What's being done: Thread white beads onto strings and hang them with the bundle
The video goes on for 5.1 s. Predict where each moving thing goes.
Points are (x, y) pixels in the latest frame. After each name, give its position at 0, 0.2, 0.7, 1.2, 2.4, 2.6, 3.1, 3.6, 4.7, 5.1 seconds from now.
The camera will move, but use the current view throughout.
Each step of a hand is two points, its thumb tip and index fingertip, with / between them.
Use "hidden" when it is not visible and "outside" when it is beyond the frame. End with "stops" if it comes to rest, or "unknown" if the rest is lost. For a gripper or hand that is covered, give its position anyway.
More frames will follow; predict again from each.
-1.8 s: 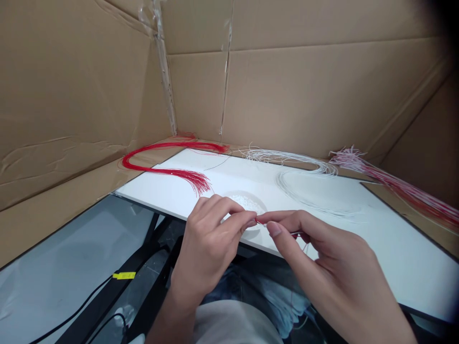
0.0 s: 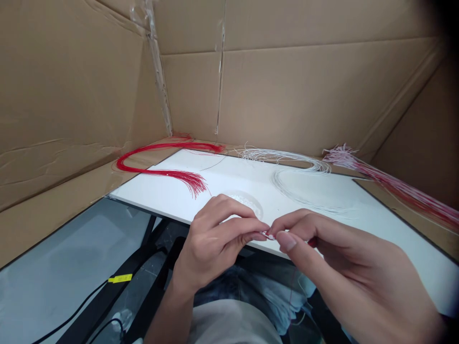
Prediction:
red and white string pair: (271, 237) (271, 237) (273, 239) (271, 238) (275, 243) (275, 244) (278, 239) (269, 231) (264, 226) (269, 205)
small white bead: (265, 233) (265, 234) (265, 235) (266, 234) (270, 241) (271, 243) (269, 239) (278, 232) hidden hidden
left hand: (269, 235)/(268, 231) (267, 235)/(269, 233) (268, 235)/(269, 234) (262, 233)/(266, 232) (267, 238)/(272, 237) (269, 241)/(274, 239) (267, 239)/(271, 237) (257, 236)/(258, 232) (262, 227)/(265, 232) (244, 213)/(242, 212)
right hand: (276, 232)/(286, 263) (275, 230)/(283, 260) (273, 232)/(282, 261) (276, 234)/(279, 257) (282, 246)/(281, 255) (275, 246)/(280, 262) (282, 234)/(285, 256) (284, 230)/(292, 257) (261, 227)/(264, 249) (274, 205)/(272, 224)

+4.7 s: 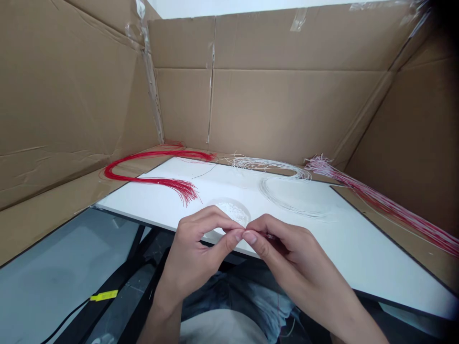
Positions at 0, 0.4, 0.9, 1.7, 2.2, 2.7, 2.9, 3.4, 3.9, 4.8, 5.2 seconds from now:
red and white string pair: (245, 230) (249, 212) (257, 202) (244, 206) (243, 208) (244, 209) (244, 209) (245, 210) (246, 213) stops
small white bead: hidden hidden hidden (238, 204) (238, 206) (239, 206) (239, 206) (240, 209) (241, 212) stops
left hand: (244, 231)/(246, 235) (230, 219)/(229, 219) (239, 220)/(241, 223) (240, 203)/(243, 206) (240, 206)/(243, 207) (239, 205)/(244, 207) (239, 205)/(244, 207) (241, 209)/(246, 210) (242, 211)/(246, 212) stops
right hand: (242, 231)/(246, 251) (253, 211)/(253, 228) (262, 204)/(260, 220) (249, 204)/(240, 213) (248, 206)/(242, 220) (249, 207)/(243, 221) (248, 207)/(241, 218) (248, 207)/(244, 221) (247, 207)/(243, 225) (247, 207)/(245, 230) (248, 210)/(245, 230)

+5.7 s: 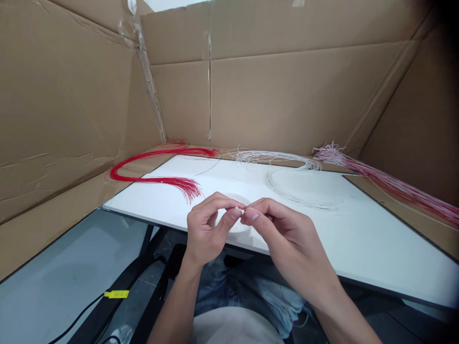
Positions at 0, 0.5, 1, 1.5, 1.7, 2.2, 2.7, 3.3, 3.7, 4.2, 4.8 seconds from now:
red and white string pair: (245, 211) (251, 212) (252, 211) (251, 212) (251, 213) (253, 202) (243, 206) (245, 213) (245, 215) (250, 219) (251, 219)
small white bead: (242, 211) (238, 210) (239, 208) (242, 208) (241, 208) (228, 203) (226, 201) (231, 206) (232, 207) (238, 214) (241, 216)
left hand: (241, 211)/(247, 210) (242, 212)/(248, 212) (245, 212)/(250, 211) (248, 211)/(251, 214) (251, 214)/(252, 216) (233, 202)/(235, 203) (232, 203)/(229, 201) (240, 209)/(236, 209) (241, 210)/(238, 209) (244, 217)/(245, 213) (246, 219)/(246, 216)
right hand: (245, 208)/(244, 228) (252, 200)/(246, 219) (256, 203)/(251, 203) (256, 205)/(251, 205) (256, 206)/(250, 205) (257, 201)/(248, 213) (250, 205)/(247, 226) (250, 207)/(251, 234) (250, 210)/(252, 238) (254, 212)/(262, 243) (255, 213)/(262, 244)

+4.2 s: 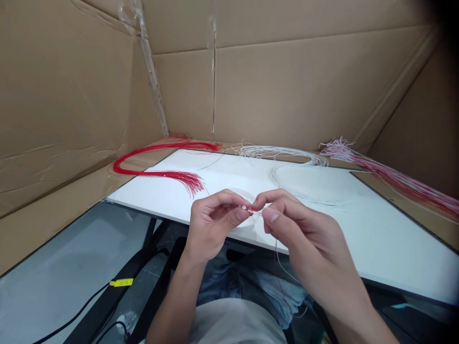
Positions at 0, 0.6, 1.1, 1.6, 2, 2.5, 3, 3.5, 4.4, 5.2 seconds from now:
red and white string pair: (257, 213) (258, 214) (257, 212) (256, 212) (254, 214) (252, 218) (253, 219) (252, 221) (252, 221) (247, 221)
small white bead: (244, 207) (247, 210) (247, 208) (247, 208) (250, 211) (234, 210) (236, 212) (235, 213) (236, 214) (232, 214)
left hand: (250, 211)/(251, 207) (252, 213)/(252, 210) (250, 212)/(251, 208) (253, 214)/(253, 208) (260, 220)/(257, 212) (239, 214)/(241, 209) (241, 215)/(242, 210) (241, 215)/(243, 211) (243, 219)/(245, 214) (238, 221)/(246, 219)
right hand: (261, 206)/(269, 238) (262, 207)/(269, 239) (260, 206)/(265, 238) (260, 207)/(266, 237) (256, 209)/(255, 233) (258, 209)/(263, 245) (258, 212)/(268, 251) (257, 213)/(267, 252) (255, 212)/(264, 248) (250, 215)/(254, 249)

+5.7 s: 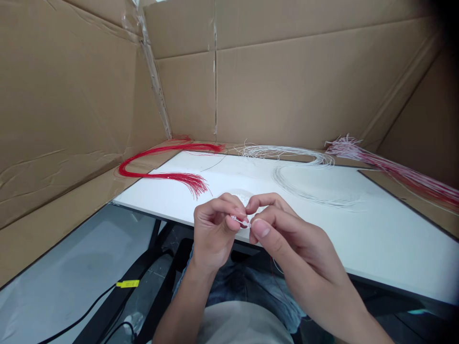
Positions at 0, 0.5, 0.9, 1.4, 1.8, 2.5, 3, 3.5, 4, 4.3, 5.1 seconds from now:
red and white string pair: (248, 225) (247, 223) (248, 223) (252, 218) (264, 218) (254, 214) (248, 232) (248, 235) stops
small white bead: (234, 218) (237, 219) (242, 220) hidden hidden hidden (223, 223) (227, 227) (229, 226) (235, 231) (233, 229)
left hand: (241, 223)/(246, 221) (245, 227)/(249, 222) (251, 229)/(252, 220) (239, 210)/(243, 213) (246, 209)/(248, 216) (239, 220)/(238, 213) (237, 240)/(239, 222) (238, 247)/(241, 228) (244, 246)/(245, 229) (255, 257)/(250, 233) (248, 250)/(249, 233)
right hand: (250, 217)/(255, 252) (248, 219)/(249, 247) (249, 218)/(247, 244) (255, 215)/(253, 234) (251, 216)/(249, 221) (259, 213)/(256, 232) (256, 229)/(262, 259) (255, 231)/(260, 261) (252, 227)/(254, 258) (255, 232)/(256, 264) (252, 230)/(251, 260)

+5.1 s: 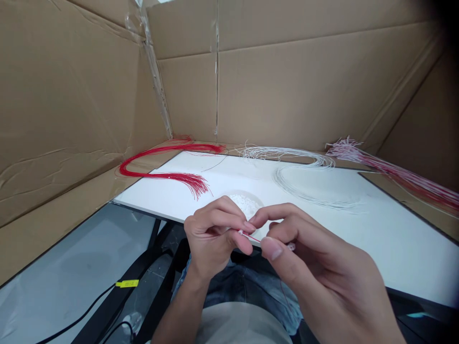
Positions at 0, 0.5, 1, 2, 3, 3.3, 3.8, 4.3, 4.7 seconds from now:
left hand: (258, 253)/(257, 235) (259, 258)/(257, 235) (259, 259)/(257, 236) (271, 271)/(256, 241) (271, 263)/(243, 237) (272, 246)/(247, 235) (271, 243)/(251, 234) (268, 239)/(249, 232) (275, 245)/(253, 236)
right hand: (260, 232)/(259, 262) (259, 236)/(258, 266) (262, 236)/(260, 264) (257, 235)/(255, 257) (263, 233)/(273, 271) (268, 238)/(279, 271) (268, 238)/(276, 267) (268, 242)/(274, 275) (270, 241)/(271, 269)

